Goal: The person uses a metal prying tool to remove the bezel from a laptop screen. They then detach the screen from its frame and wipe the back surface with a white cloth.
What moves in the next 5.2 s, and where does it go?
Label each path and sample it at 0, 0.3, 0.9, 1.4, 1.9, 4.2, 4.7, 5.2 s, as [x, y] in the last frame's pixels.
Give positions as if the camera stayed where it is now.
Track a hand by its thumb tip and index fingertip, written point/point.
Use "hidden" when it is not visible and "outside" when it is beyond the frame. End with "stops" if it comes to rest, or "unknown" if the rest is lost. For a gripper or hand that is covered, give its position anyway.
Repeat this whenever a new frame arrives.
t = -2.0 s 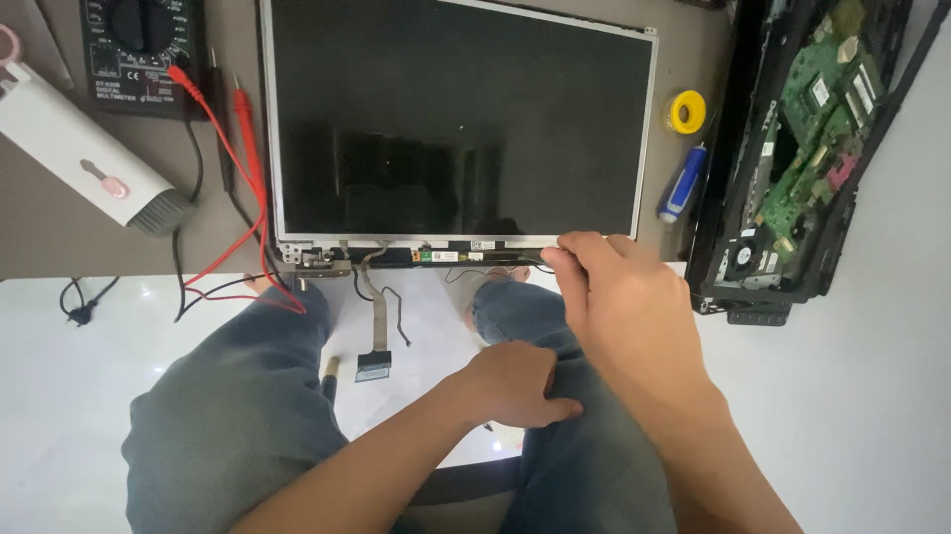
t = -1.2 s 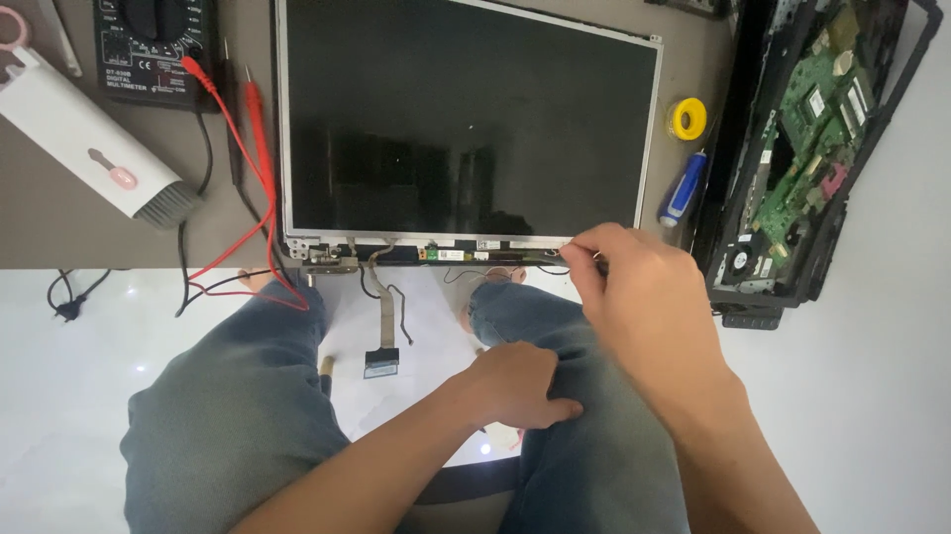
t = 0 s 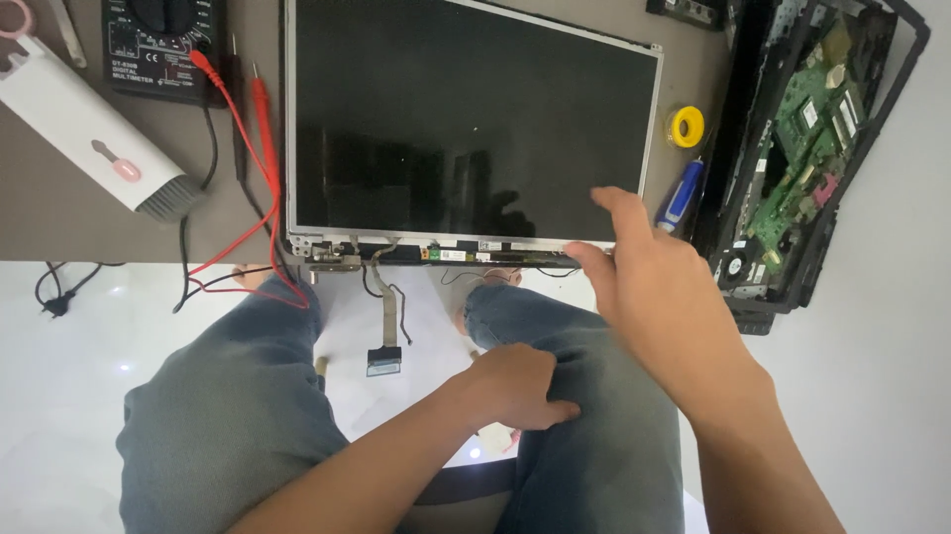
slim silver screwdriver: hidden hidden hidden hidden hidden hidden [674, 192] [668, 137]
left hand: [579, 411]/[534, 399] [578, 411]/[533, 400] [580, 413]/[526, 409] [580, 414]/[526, 411] [581, 414]/[526, 408] [561, 429]/[519, 421] [562, 405]/[524, 380] [562, 401]/[526, 388]
right hand: [573, 257]/[598, 199] [559, 270]/[594, 199] [572, 282]/[562, 197] [575, 261]/[588, 176] [576, 290]/[574, 182] outside [730, 132]/[707, 126] [670, 150]/[687, 126]

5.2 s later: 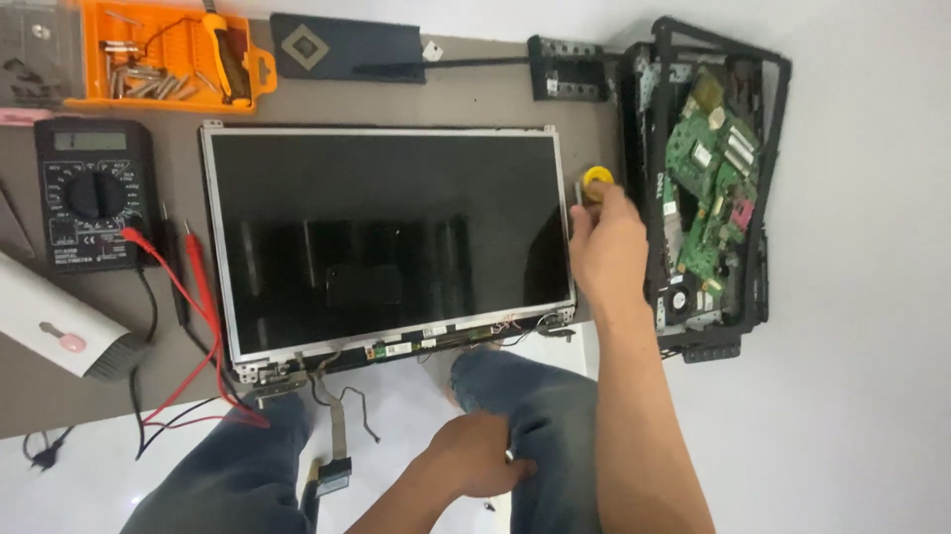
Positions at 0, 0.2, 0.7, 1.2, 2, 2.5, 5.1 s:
laptop LCD screen panel: [395, 237] [395, 237] [395, 237] [426, 229] [421, 226] [425, 223] [755, 210]
slim silver screwdriver: [578, 199] [573, 194] [578, 207] [583, 220] stops
left hand: [536, 470]/[500, 462] [530, 464]/[511, 448] [508, 457]/[502, 456] [275, 300]/[239, 293] [251, 283]/[203, 291] [263, 249]/[222, 298] [844, 134]/[834, 94]
right hand: [581, 211]/[591, 187] [586, 209]/[591, 183] [541, 242]/[557, 228] [549, 223]/[590, 220] [554, 213]/[568, 226] [582, 196]/[588, 217] [780, 324]/[738, 353]

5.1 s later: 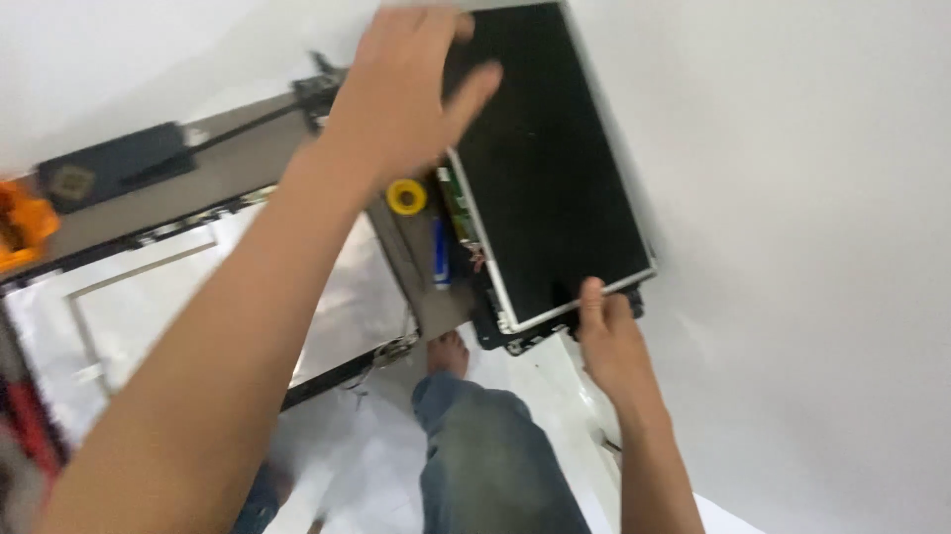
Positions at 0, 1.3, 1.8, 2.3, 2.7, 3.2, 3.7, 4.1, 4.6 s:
laptop LCD screen panel: [547, 163] [405, 171] stops
white cleaning brush: outside outside outside outside [40, 322] [294, 198] [58, 303] [30, 280] outside
left hand: [490, 76]/[461, 41] outside outside outside [61, 321]/[16, 277] [288, 240]/[310, 210] [52, 352]/[46, 297] [236, 264]/[221, 211] [19, 247]/outside

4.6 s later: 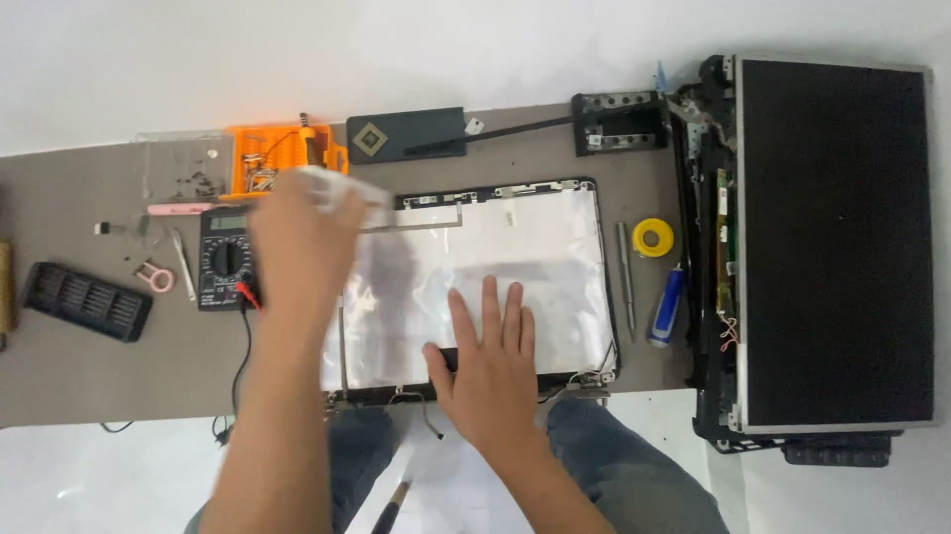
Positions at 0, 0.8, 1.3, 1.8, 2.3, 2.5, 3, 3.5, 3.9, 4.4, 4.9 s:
white cleaning brush: [339, 193] [294, 373] [306, 298] [299, 283] [348, 398] [325, 346] [368, 397] [380, 243] [375, 361] [387, 347] [332, 312]
left hand: [354, 196]/[329, 196] [270, 398]/[289, 362] [293, 329]/[302, 292] [284, 318]/[303, 282] [315, 424]/[355, 385] [320, 366]/[339, 331] [342, 419]/[371, 382] [371, 265]/[383, 244] [369, 385]/[374, 347] [373, 353]/[342, 309] [358, 324]/[331, 278]
right hand: [426, 345]/[450, 293] [423, 352]/[448, 296] [421, 353]/[448, 298] [418, 355]/[446, 300] [417, 353]/[443, 300] [418, 354]/[446, 300] [417, 353]/[444, 299] [425, 347]/[446, 297] [462, 337]/[462, 301] [406, 369]/[414, 340] [466, 329]/[462, 305]

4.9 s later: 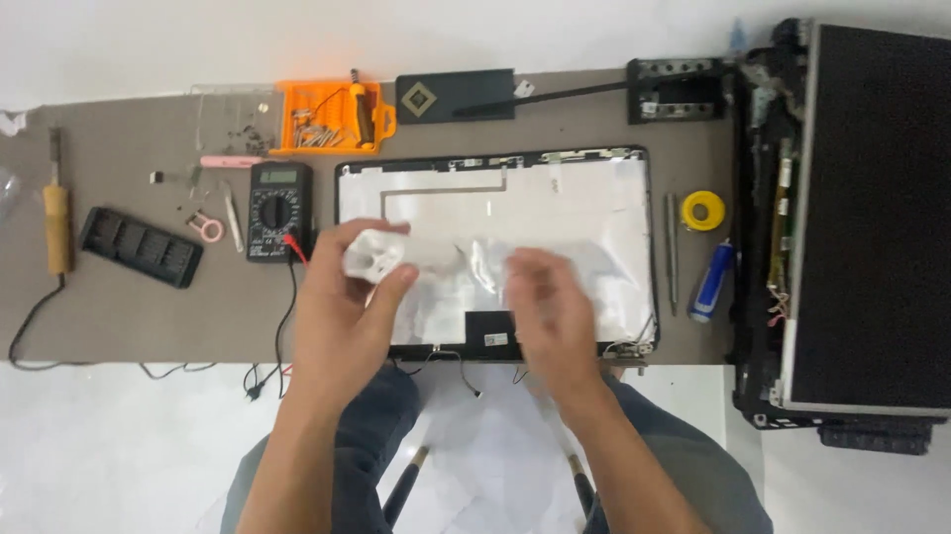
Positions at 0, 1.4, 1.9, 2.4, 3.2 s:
white cleaning brush: [389, 258] [652, 286] [678, 197] [537, 186] [421, 226]
left hand: [417, 270]/[392, 223] [676, 300]/[666, 260] [665, 216]/[680, 182] [527, 226]/[547, 181] [443, 227]/[423, 208]
right hand: [517, 284]/[512, 262] [781, 247]/[708, 232] [766, 251]/[700, 237] [746, 247]/[689, 238] [708, 240]/[667, 239]

